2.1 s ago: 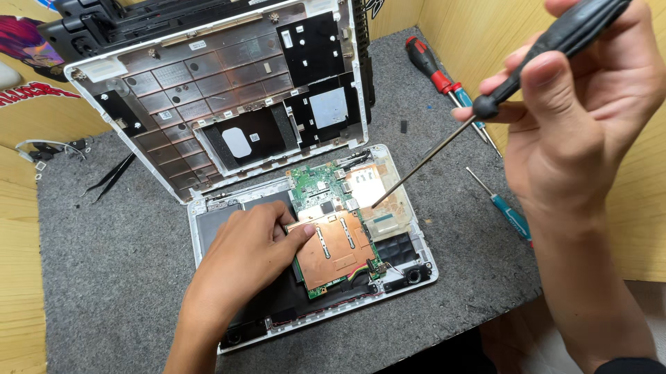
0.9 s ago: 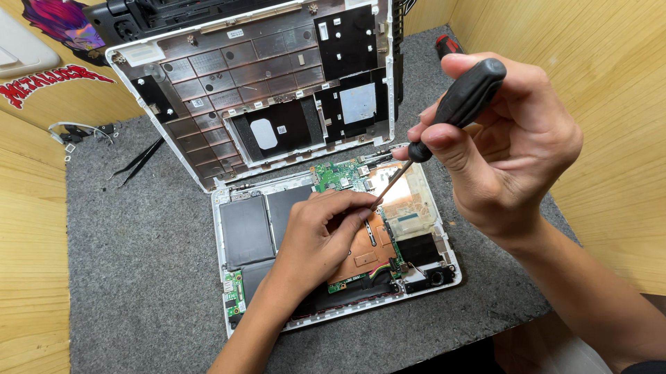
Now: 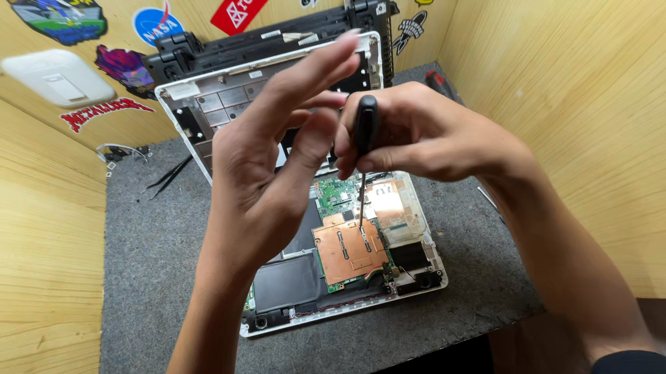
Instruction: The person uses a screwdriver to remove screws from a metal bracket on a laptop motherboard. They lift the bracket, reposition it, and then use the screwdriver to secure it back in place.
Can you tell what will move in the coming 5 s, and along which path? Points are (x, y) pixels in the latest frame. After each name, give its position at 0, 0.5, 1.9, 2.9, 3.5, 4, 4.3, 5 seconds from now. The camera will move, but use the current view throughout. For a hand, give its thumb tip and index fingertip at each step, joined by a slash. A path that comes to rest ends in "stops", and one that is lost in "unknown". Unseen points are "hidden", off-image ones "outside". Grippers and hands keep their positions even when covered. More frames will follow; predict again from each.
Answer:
black-handled screwdriver: (364, 156) (364, 168) hidden (338, 140) (336, 152) (340, 150) stops
left hand: (332, 113)/(346, 47) (368, 131)/(395, 114) (375, 110)/(384, 105) (348, 128)/(354, 115) (340, 130)/(346, 120) (347, 126)/(347, 118) stops
right hand: (356, 167)/(346, 158) (367, 183)/(357, 153) (382, 139)/(388, 136) (331, 158)/(340, 153) (328, 164)/(342, 161) (333, 162)/(342, 159) (330, 158)/(344, 156) (333, 160)/(352, 154)

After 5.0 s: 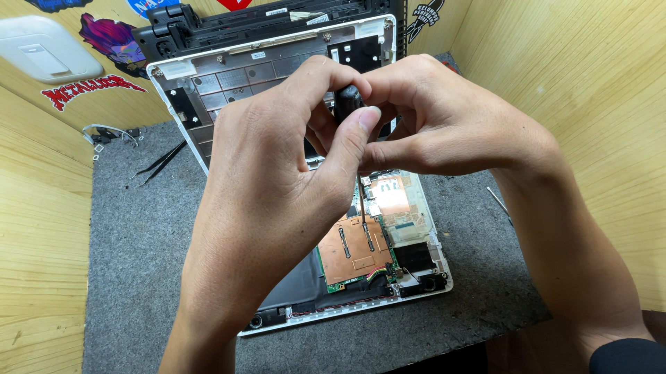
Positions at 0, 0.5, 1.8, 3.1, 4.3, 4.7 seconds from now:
black-handled screwdriver: (354, 141) (360, 148) (358, 159) (356, 157) (366, 161) (360, 157)
left hand: (370, 116)/(368, 110) (379, 126)/(378, 119) (388, 125)/(409, 69) (414, 135)/(360, 122) (384, 132)/(417, 85) (423, 128)/(355, 88)
right hand: (342, 154)/(364, 149) (352, 162)/(363, 161) (373, 152)/(379, 166) (362, 194)/(365, 183) (365, 168)/(328, 154) (374, 176)/(427, 147)

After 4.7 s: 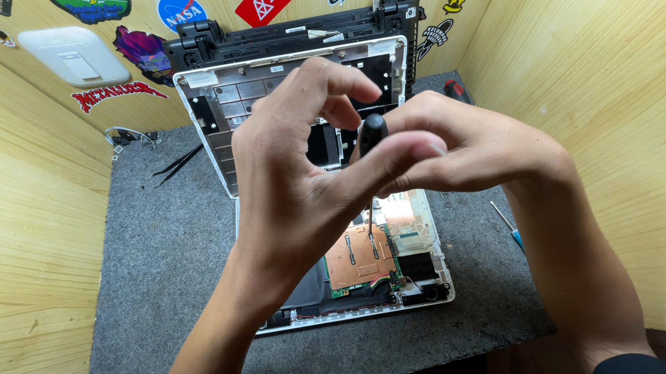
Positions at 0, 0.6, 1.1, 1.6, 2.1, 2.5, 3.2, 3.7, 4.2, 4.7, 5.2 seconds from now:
black-handled screwdriver: (371, 166) (452, 55) (464, 44) (391, 98) (396, 158) (409, 200) (412, 202) (412, 203) (415, 195) (412, 185) (401, 191)
left hand: (433, 142)/(373, 104) (372, 203)/(363, 188) (339, 162)/(327, 178) (370, 100)/(321, 162) (367, 98)/(385, 38) (440, 162)/(476, 131) (442, 163)/(469, 141) (441, 164)/(469, 146) (451, 184)/(445, 179) (432, 153)/(397, 174) (413, 238)/(464, 242)
right hand: (384, 184)/(435, 159) (464, 37)/(454, 26) (477, 27)/(459, 16) (385, 88)/(381, 78) (379, 161)/(384, 148) (406, 180)/(411, 180) (409, 186)/(422, 186) (412, 185)/(429, 190) (410, 222)/(404, 218) (418, 200)/(442, 212) (429, 229)/(424, 189)

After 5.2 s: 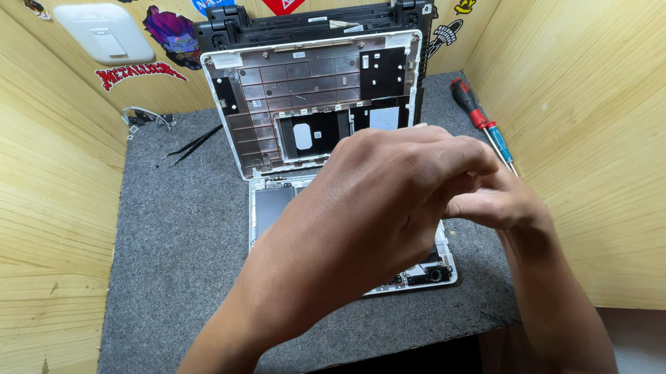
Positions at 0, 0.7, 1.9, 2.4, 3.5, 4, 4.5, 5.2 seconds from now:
black-handled screwdriver: (421, 165) (407, 173) (422, 166) (398, 175) (428, 142) (370, 206) (369, 214) (368, 212)
left hand: (438, 195)/(485, 195) (443, 156)/(417, 138) (447, 156)/(433, 128) (470, 169)/(410, 147) (380, 154)/(379, 152) (354, 207)/(357, 206) (342, 203)/(341, 207) (329, 181)/(328, 187)
right hand: (439, 209)/(437, 172) (401, 196)/(398, 172) (427, 194)/(403, 176) (388, 208)/(393, 161) (415, 156)/(408, 154) (363, 223)/(372, 221) (359, 234)/(371, 226) (363, 216)/(371, 226)

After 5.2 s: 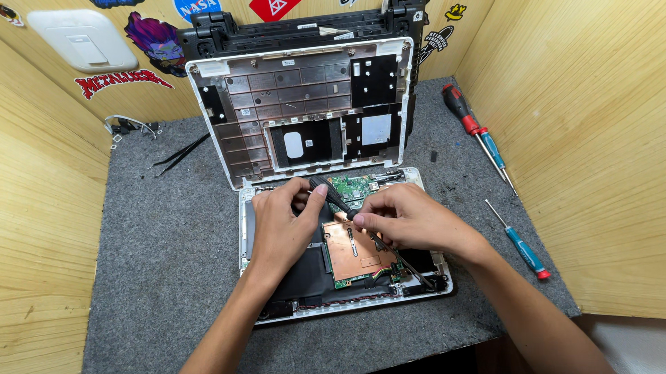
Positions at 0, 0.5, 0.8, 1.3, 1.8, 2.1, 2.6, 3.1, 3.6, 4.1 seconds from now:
black-handled screwdriver: (362, 220) (368, 206) (387, 172) (390, 163) (388, 188) (382, 190) (360, 212) (384, 209) (391, 204) hidden
left hand: (322, 189)/(320, 194) (326, 187)/(335, 183) (364, 219)/(374, 222) (363, 235)/(367, 236) (366, 242)/(368, 248) (364, 245)/(368, 248) (356, 249)/(359, 250) (362, 249)/(362, 250) (363, 252)/(361, 251) (346, 252)/(324, 250)
right hand: (357, 225)/(365, 234) (362, 204)/(365, 215) (380, 165)/(380, 181) (371, 182)/(377, 171) (365, 217)/(371, 206) (406, 218)/(429, 136) (378, 198)/(348, 197) (374, 206)/(382, 187) (386, 200)/(367, 214) (368, 239)/(415, 204)

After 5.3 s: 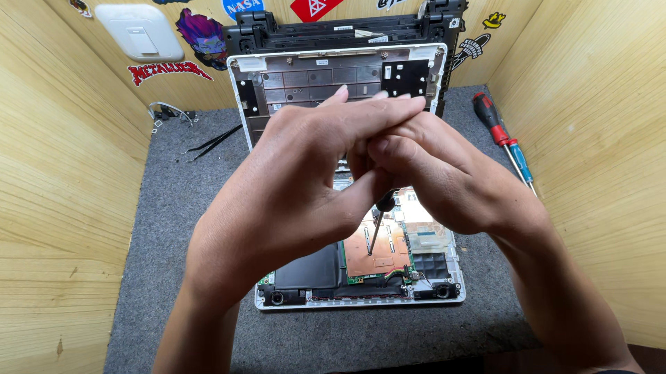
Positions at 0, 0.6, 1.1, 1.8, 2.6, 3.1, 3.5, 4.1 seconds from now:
black-handled screwdriver: (385, 199) (386, 191) (386, 185) (379, 193) (404, 204) (398, 200) (391, 198) (379, 195)
left hand: (398, 163)/(434, 123) (385, 171)/(395, 124) (435, 169)/(388, 159) (446, 184)/(360, 164) (473, 241)/(407, 155) (463, 213)/(396, 174) (440, 196)/(437, 127) (428, 188)/(361, 176)
right hand: (373, 145)/(370, 181) (393, 149)/(362, 147) (407, 182)/(429, 172) (410, 211)/(382, 181) (422, 203)/(387, 194) (425, 213)/(393, 199) (419, 218)/(382, 189) (400, 224)/(387, 209)

